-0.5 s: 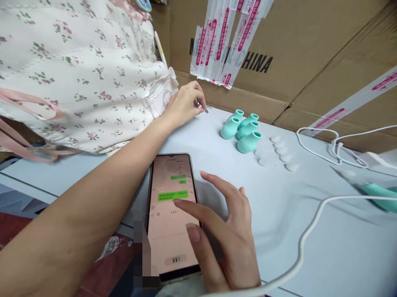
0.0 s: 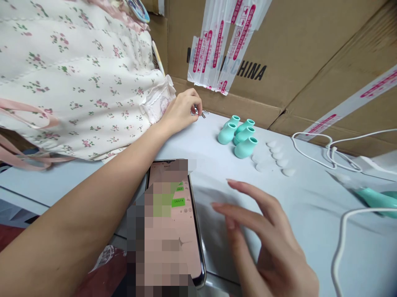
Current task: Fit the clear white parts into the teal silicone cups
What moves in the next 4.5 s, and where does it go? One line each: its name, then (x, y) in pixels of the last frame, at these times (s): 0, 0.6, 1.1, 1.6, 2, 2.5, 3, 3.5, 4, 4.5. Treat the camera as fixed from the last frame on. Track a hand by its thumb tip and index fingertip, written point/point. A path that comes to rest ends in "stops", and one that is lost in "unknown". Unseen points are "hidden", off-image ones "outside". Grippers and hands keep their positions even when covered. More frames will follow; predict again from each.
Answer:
right hand: (237, 224)/(215, 210) (223, 234)/(196, 240) (202, 249)/(178, 242) (187, 270)/(176, 268) (187, 270)/(174, 265) (185, 264)/(171, 253) (186, 265)/(175, 244) (180, 271)/(173, 247) (182, 275)/(172, 272) (188, 266)/(178, 246)

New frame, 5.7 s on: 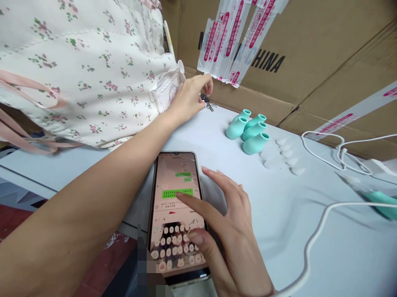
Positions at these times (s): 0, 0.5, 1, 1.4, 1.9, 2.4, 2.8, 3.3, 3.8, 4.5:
right hand: (189, 225)/(181, 196) (189, 266)/(178, 244) (180, 272)/(177, 231) (184, 237)/(178, 205) (201, 230)/(194, 199) (209, 226)/(199, 201) unknown

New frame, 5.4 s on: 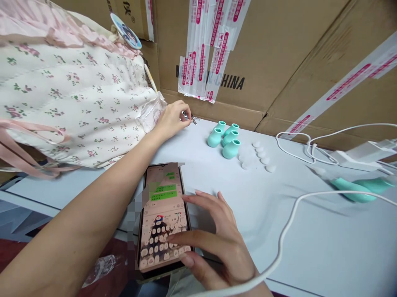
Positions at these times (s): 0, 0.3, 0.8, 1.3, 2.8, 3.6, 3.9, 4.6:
left hand: (191, 120)/(190, 119) (192, 120)/(190, 119) (191, 120)/(190, 118) (189, 120)/(189, 119) (180, 117)/(191, 117) (181, 117)/(190, 118) (182, 118)/(190, 119) (184, 115)/(191, 117)
right hand: (180, 253)/(171, 235) (169, 244)/(167, 211) (163, 250)/(165, 213) (181, 241)/(176, 223) (174, 255)/(166, 243) (184, 222)/(181, 205) (186, 221)/(183, 204) (165, 283)/(171, 201)

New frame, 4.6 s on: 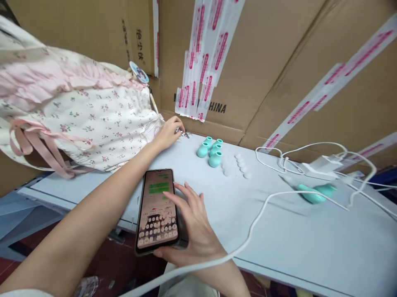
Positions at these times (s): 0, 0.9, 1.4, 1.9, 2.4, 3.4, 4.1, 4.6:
black smartphone: (159, 208) (159, 197) (158, 165) (174, 158) (159, 164) stops
teal silicone cup with clear tip: (311, 195) (311, 195) (311, 195) hidden hidden (341, 193) (344, 193) (344, 193)
teal silicone cup with clear tip: (326, 191) (326, 191) (326, 191) (326, 191) (326, 191) (326, 191) (324, 199) (319, 196)
left hand: (179, 132)/(185, 133) (175, 237)/(136, 193) (157, 197)/(145, 158) (195, 169)/(190, 148) (222, 141)/(221, 140) (216, 141)/(214, 144) (211, 138)/(210, 141) (209, 138)/(207, 142)
right hand: (158, 255)/(165, 194) (188, 210)/(192, 185) (260, 200)/(247, 186) (322, 173)/(306, 167) (316, 184)/(304, 178) (360, 199)/(374, 187) (345, 166)/(351, 175) (328, 180)/(330, 176)

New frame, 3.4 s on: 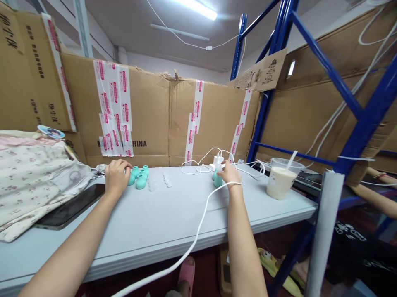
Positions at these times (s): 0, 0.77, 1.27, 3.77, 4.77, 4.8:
right hand: (219, 173)/(222, 165) (214, 159)/(218, 163) (214, 170)/(214, 167) (220, 172)/(219, 170) unknown

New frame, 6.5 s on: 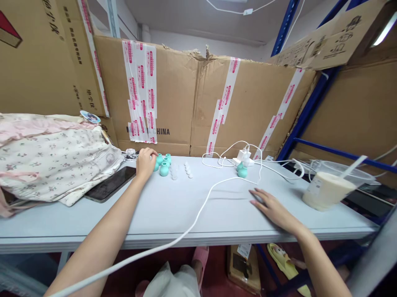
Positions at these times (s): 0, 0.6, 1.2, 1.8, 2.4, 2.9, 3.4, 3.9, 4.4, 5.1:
clear plastic part: (174, 175) (174, 175) (174, 175) (168, 153) (176, 160) (175, 161) stops
left hand: (154, 155)/(157, 157) (156, 154)/(159, 154) (169, 157)/(169, 155) (170, 151)/(172, 150) (177, 156)/(179, 162) (179, 157)/(180, 165) (179, 159)/(183, 165) stops
right hand: (250, 200)/(248, 191) (180, 167)/(180, 163) (175, 168)/(176, 168) (183, 179)/(184, 175) (180, 159)/(180, 158) stops

